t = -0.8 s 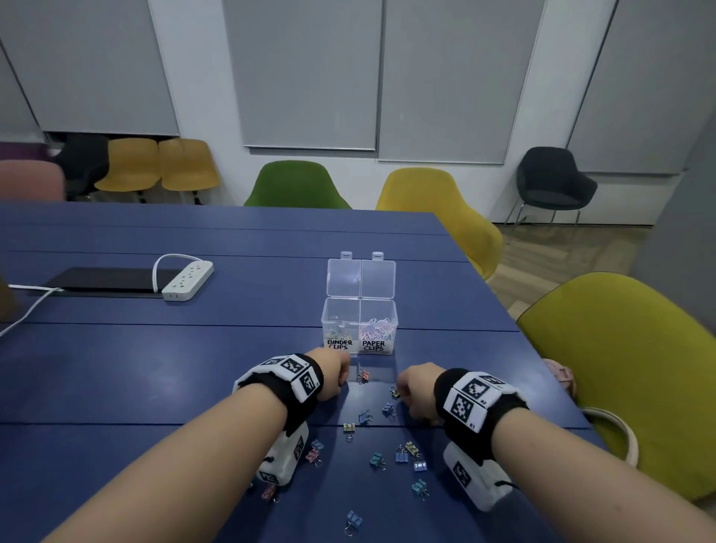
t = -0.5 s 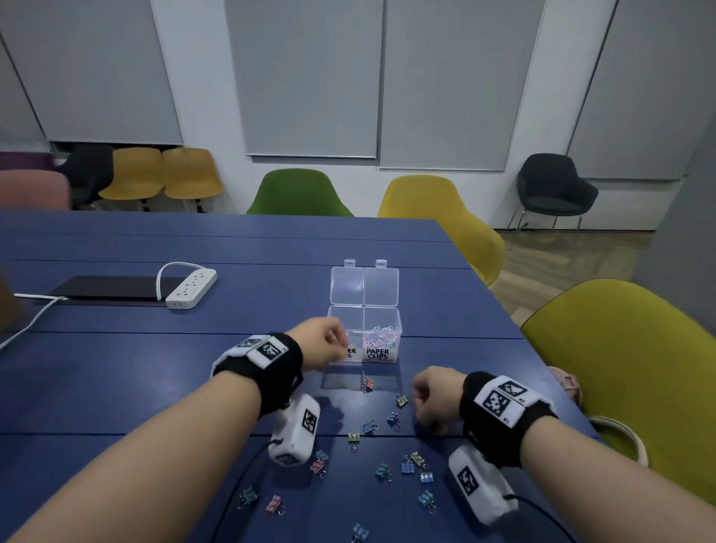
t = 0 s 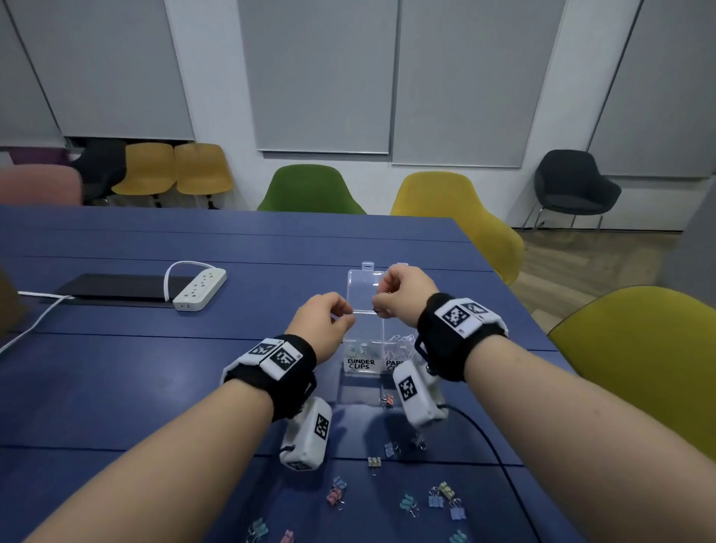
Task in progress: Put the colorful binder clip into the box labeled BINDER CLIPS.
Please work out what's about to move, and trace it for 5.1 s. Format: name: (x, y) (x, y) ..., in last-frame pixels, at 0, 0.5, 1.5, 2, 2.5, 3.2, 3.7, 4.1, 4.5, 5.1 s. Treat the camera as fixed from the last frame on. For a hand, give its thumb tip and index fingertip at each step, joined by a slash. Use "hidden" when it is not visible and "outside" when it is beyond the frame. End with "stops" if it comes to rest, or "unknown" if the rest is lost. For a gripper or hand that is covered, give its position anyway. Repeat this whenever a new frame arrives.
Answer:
blue binder clip: (435, 499) (435, 499) (435, 499) (435, 499) (435, 499) (457, 467) (474, 443) (458, 443) hidden hidden
blue binder clip: (458, 512) (458, 512) hidden hidden (507, 505) (501, 498) (497, 493) hidden hidden hidden
blue binder clip: (339, 485) (339, 485) hidden hidden (270, 465) hidden hidden hidden hidden hidden
teal binder clip: (258, 528) (258, 528) hidden hidden hidden hidden (279, 455) hidden hidden hidden
left hand: (351, 313)/(350, 314) (276, 516)/(277, 451) (345, 518)/(347, 504) (342, 519)/(341, 501) (276, 470)/(270, 452) outside (288, 439)/(295, 448) (303, 386)/(314, 386) (368, 309)/(371, 297) (352, 328)/(366, 306)
right hand: (378, 302)/(383, 296) (432, 424)/(432, 404) (458, 533)/(462, 520) (447, 519)/(446, 494) (489, 485)/(505, 494) (413, 526)/(431, 498) (472, 451)/(484, 469) (454, 436)/(448, 444) (437, 353)/(418, 346) (403, 319)/(390, 320)

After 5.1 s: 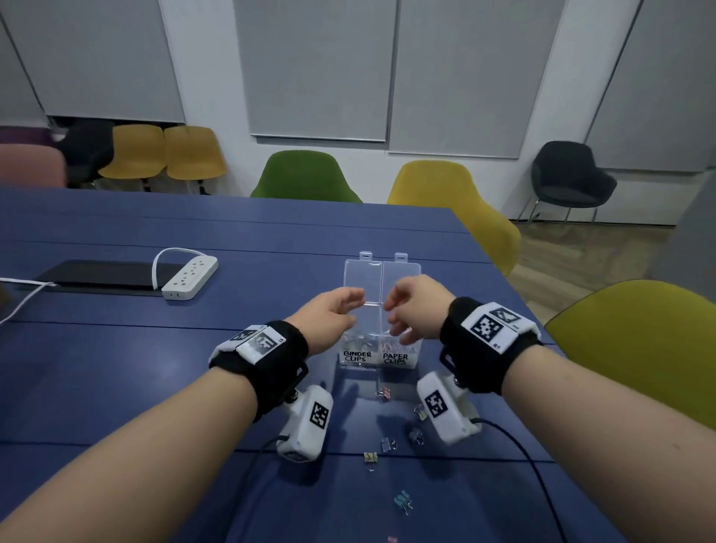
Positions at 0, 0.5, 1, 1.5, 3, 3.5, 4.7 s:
left hand: (349, 320)/(364, 296) (362, 476)/(346, 421) (361, 445)/(361, 444) (342, 439)/(351, 443) (398, 525)/(399, 506) (357, 507)/(371, 508) (357, 307)/(369, 304)
right hand: (402, 311)/(389, 312) (405, 464)/(402, 420) (385, 467)/(381, 435) (400, 418)/(369, 410) outside/(417, 528) outside (451, 436)/(448, 445)

